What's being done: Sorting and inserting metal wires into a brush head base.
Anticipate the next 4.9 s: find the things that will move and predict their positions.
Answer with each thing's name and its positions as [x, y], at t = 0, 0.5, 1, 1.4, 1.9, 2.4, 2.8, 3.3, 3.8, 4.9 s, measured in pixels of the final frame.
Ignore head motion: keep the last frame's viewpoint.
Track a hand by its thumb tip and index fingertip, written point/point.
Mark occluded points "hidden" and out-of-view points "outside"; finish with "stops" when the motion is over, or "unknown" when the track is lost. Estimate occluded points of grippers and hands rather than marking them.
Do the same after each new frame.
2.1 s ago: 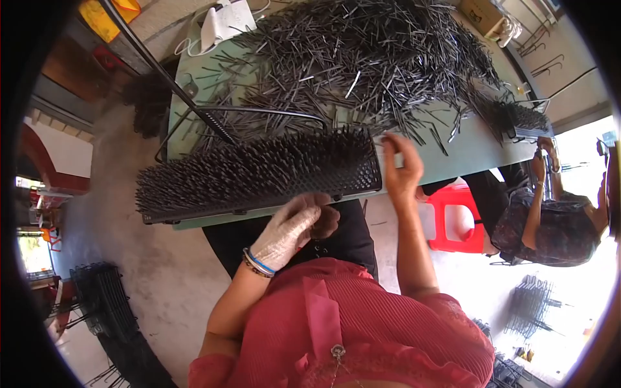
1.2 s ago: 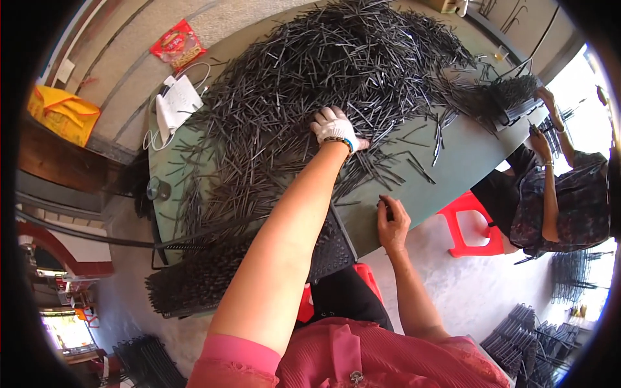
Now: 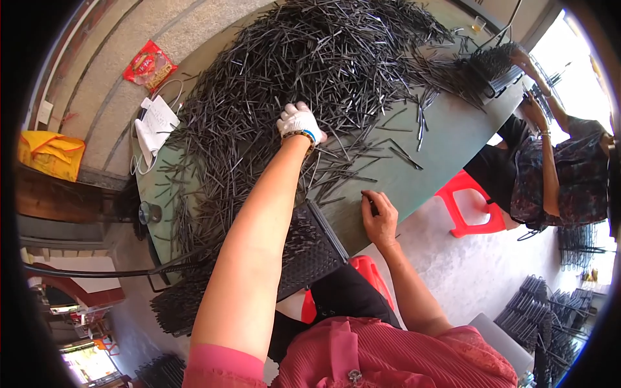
bundle of dark metal wires: hidden hidden hidden hidden hidden hidden hidden [276, 91] [258, 102] [255, 104]
left hand: [323, 138]/[297, 107] [300, 133]/[289, 115] [294, 178]/[279, 132] [302, 159]/[273, 110] [306, 160]/[284, 125] [302, 160]/[282, 130] [293, 141]/[286, 130] [280, 118]/[277, 117] [281, 109]/[275, 107] [280, 109]/[261, 102]

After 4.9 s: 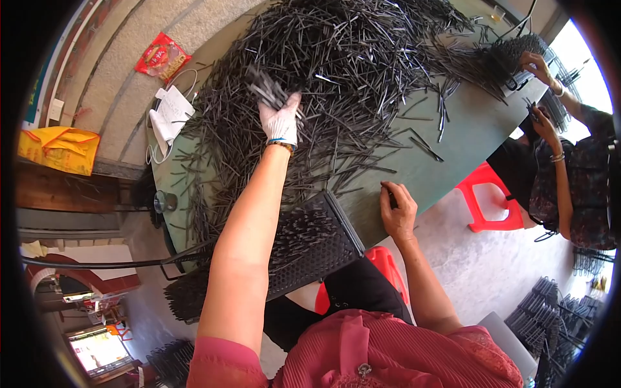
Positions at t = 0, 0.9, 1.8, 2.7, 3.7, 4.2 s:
bundle of dark metal wires: [272, 92] [258, 81] [216, 181] [286, 302] [295, 299] [296, 298]
left hand: [297, 97]/[278, 89] [258, 59]/[269, 64] [213, 160]/[227, 167] [297, 324]/[309, 309] [278, 298]/[310, 294] [303, 311]/[310, 300]
right hand: [385, 190]/[385, 184] [387, 188]/[387, 183] [332, 135]/[324, 129] [282, 257]/[277, 252] [268, 268]/[261, 262] [273, 266]/[267, 259]

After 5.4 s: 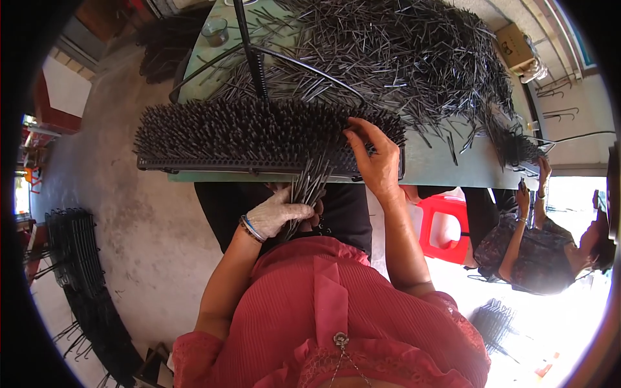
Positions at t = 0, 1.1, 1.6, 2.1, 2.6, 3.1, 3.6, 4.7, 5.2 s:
bundle of dark metal wires: [307, 194] [313, 192] [312, 192] [313, 194] [313, 196] [316, 193] [331, 188] [315, 195] [317, 196]
left hand: [314, 208]/[320, 194] [315, 219]/[322, 197] [317, 220]/[324, 199] [315, 222]/[323, 199] [314, 223]/[322, 203] [318, 221]/[324, 198] [333, 220]/[339, 194] [318, 213]/[322, 196] [318, 213]/[323, 196]
right hand: [351, 134]/[353, 119] [339, 143]/[348, 140] [336, 142]/[343, 136] [335, 145]/[344, 140] [334, 137]/[342, 136] [350, 145]/[356, 134] [358, 162]/[354, 161] [366, 132]/[366, 127] [347, 147]/[349, 136]

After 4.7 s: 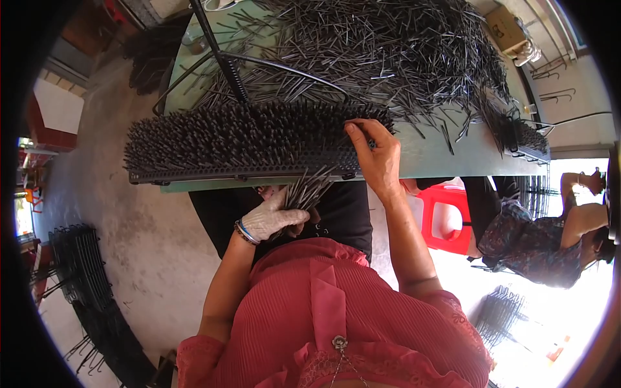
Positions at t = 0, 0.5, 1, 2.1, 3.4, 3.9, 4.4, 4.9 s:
bundle of dark metal wires: [305, 196] [306, 197] [310, 195] [310, 196] [294, 203] stops
left hand: [308, 214]/[312, 196] [308, 215]/[314, 197] [314, 221]/[325, 191] [314, 209]/[321, 196] [305, 217]/[311, 205] stops
right hand: [351, 128]/[351, 123] [332, 145]/[333, 133] [335, 169]/[332, 162] [345, 146]/[349, 135] [321, 146]/[325, 137] [313, 152]/[314, 138] [315, 148]/[317, 140] [323, 151]/[325, 140]

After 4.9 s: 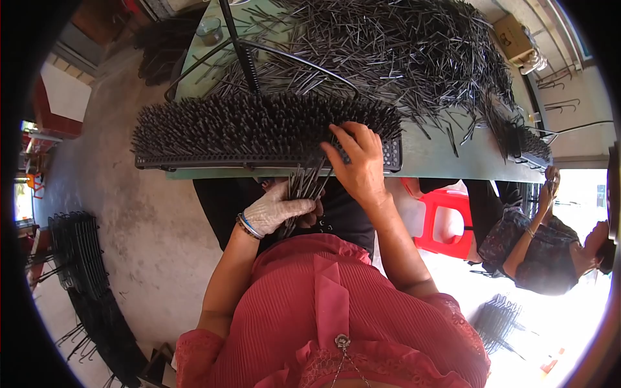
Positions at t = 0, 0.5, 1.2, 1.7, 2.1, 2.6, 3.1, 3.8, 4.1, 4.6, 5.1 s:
small pinch of dark metal wires: hidden [332, 168] [349, 136] [344, 140] [346, 138] [345, 137] hidden hidden hidden hidden hidden
left hand: [313, 203]/[318, 195] [323, 207]/[324, 198] [316, 209]/[319, 200] [308, 211]/[317, 203] [316, 212]/[328, 201] stops
right hand: [332, 143]/[335, 132] [344, 153]/[341, 152] [370, 118]/[364, 117] [359, 136]/[357, 128] [365, 132]/[360, 125] [354, 133]/[352, 126] [355, 134]/[352, 128] [353, 134]/[351, 127] [346, 134]/[345, 126] [338, 133]/[338, 124] [332, 129]/[334, 121]

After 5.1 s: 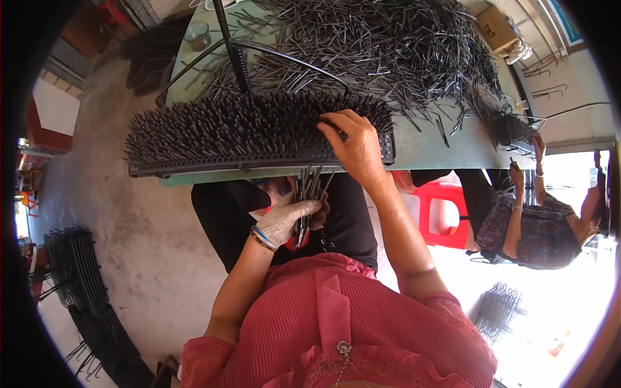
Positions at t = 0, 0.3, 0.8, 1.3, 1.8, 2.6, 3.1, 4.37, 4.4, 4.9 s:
bundle of dark metal wires: [307, 197] [309, 195] [309, 195] [309, 193] [297, 170] [299, 173] [293, 194] [272, 197] [272, 197] [289, 201]
left hand: [316, 203]/[323, 196] [320, 196]/[327, 188] [319, 197]/[324, 190] [321, 201]/[326, 191] [321, 184]/[322, 166] [313, 182]/[319, 175] [307, 201]/[311, 198] [282, 201]/[291, 194] [281, 200]/[291, 194] [301, 210]/[309, 201]
right hand: [325, 126]/[327, 118] [350, 119]/[354, 106] [347, 122]/[351, 110] [336, 130]/[341, 121] [347, 151]/[350, 139] [329, 166]/[325, 159] [332, 167]/[333, 156] [304, 139]/[300, 124] [303, 139]/[300, 124] [313, 170]/[316, 160]

